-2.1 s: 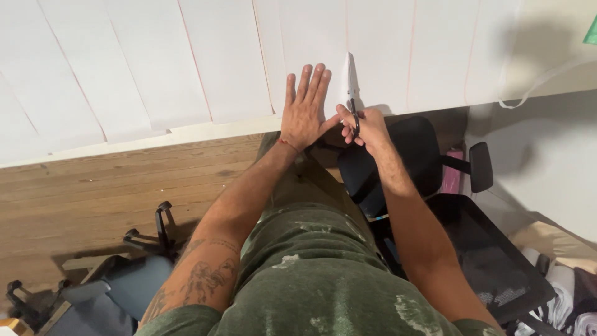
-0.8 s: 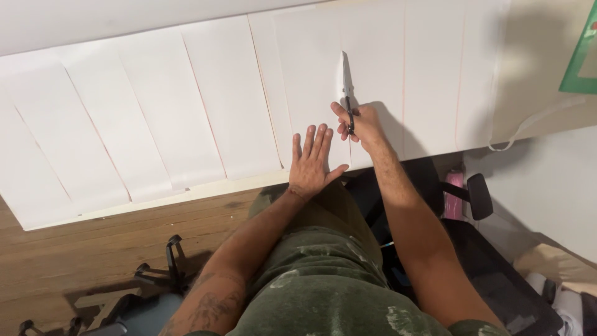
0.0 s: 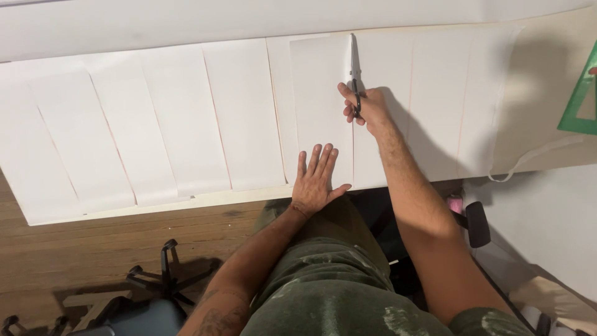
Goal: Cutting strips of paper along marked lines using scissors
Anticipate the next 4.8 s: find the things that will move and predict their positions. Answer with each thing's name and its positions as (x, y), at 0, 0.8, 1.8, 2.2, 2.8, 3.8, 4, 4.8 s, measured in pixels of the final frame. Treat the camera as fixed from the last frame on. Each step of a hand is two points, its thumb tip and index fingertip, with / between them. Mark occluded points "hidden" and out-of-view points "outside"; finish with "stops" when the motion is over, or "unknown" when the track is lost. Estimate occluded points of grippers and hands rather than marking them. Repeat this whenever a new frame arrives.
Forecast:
black-handled scissors: (355, 79) (434, 166) (398, 202) (398, 200) (397, 200) (404, 188) (405, 186) (409, 157)
white paper strip: (323, 112) (285, 102) (281, 110) stops
left hand: (351, 188)/(336, 150) (331, 186)/(311, 151) (366, 215)/(372, 178) (366, 215)/(372, 178) (384, 221)/(389, 181) (381, 215)/(399, 178) stops
right hand: (340, 85)/(348, 104) (412, 180)/(420, 181) (387, 211)/(385, 221) (386, 210)/(387, 221) (384, 210)/(386, 222) (389, 198)/(393, 212) (391, 192)/(395, 209) (393, 165)/(397, 181)

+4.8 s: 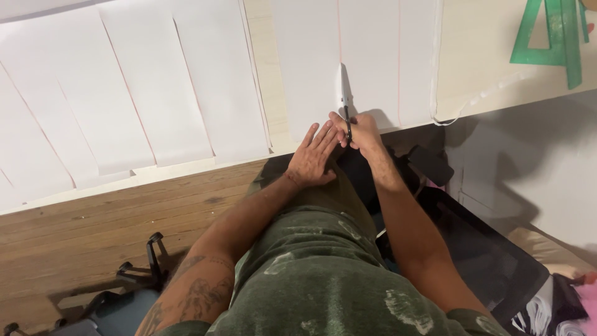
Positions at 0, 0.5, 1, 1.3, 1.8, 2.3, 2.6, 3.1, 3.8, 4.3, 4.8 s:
black-handled scissors: (346, 105) (345, 79) (344, 56) (344, 41) (343, 16) (343, 3) (355, 32) (381, 107) (312, 131) (344, 173) (333, 164)
white paper strip: (309, 63) (309, 63) (309, 63) (309, 63) (309, 63) (309, 63) (289, 67) (308, 65) (214, 76) (216, 107) (216, 107)
white paper strip: (369, 56) (369, 56) (369, 56) (369, 56) (369, 56) (369, 56) (369, 56) (369, 56) (290, 66) (283, 114) (283, 114)
white paper sheet with ragged edge: (418, 51) (418, 51) (418, 51) (418, 51) (418, 51) (418, 51) (418, 51) (418, 51) (337, 68) (332, 106) (332, 106)
left hand: (332, 174)/(341, 132) (332, 173)/(344, 129) (334, 174)/(345, 129) (334, 174)/(345, 129) (336, 175)/(346, 130) (335, 179)/(344, 135) (323, 174)/(332, 135) (299, 151)/(307, 139) (227, 165)/(233, 147) (308, 156)/(305, 170) (323, 141)/(321, 149)
right hand: (330, 115)/(339, 132) (329, 88)/(338, 106) (327, 62)/(338, 82) (325, 48)/(337, 68) (326, 25)/(337, 47) (325, 11)/(337, 34) (342, 42)/(356, 65) (367, 121)/(392, 105) (310, 151)/(325, 128) (336, 185)/(337, 196) (323, 176)/(327, 188)

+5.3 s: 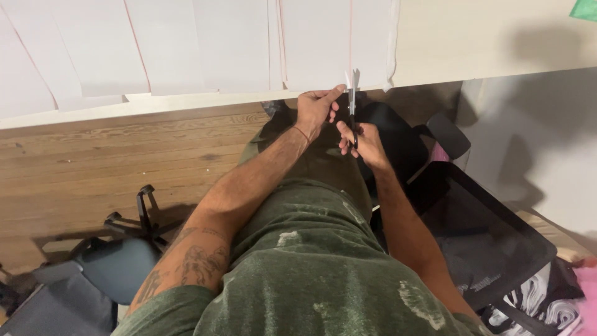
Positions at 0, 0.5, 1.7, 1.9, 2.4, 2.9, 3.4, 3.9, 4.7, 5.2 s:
black-handled scissors: (353, 112) (351, 112) (353, 100) (355, 95) (354, 73) (354, 48) (356, 24) outside outside outside
left hand: (343, 88)/(340, 96) (342, 88)/(340, 95) (323, 110)/(349, 82) (322, 112)/(349, 82) (324, 119)/(346, 83) (326, 122)/(346, 85) (327, 122)/(350, 82) (328, 121)/(351, 81) stops
right hand: (338, 123)/(342, 138) (337, 123)/(342, 139) (337, 112)/(344, 131) (338, 103)/(344, 122) (335, 81)/(344, 100) (335, 57)/(344, 81) (336, 36)/(345, 60) (337, 4)/(348, 34) outside/(349, 2) outside

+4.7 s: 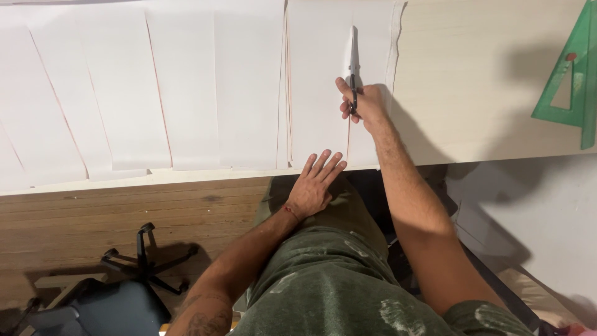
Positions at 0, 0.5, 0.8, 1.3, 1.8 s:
black-handled scissors: (353, 73) (353, 59) (353, 51) (356, 39) (427, 72)
white paper sheet with ragged edge: (374, 78) (374, 78) (374, 78) (374, 78) (428, 84)
left hand: (327, 193)/(346, 163) (329, 195)/(347, 162) (329, 194)/(347, 162) (332, 195)/(344, 165) (328, 174)/(341, 161)
right hand: (337, 80)/(345, 101) (336, 65)/(345, 86) (336, 56)/(345, 78) (336, 48)/(346, 67) (411, 109)/(441, 100)

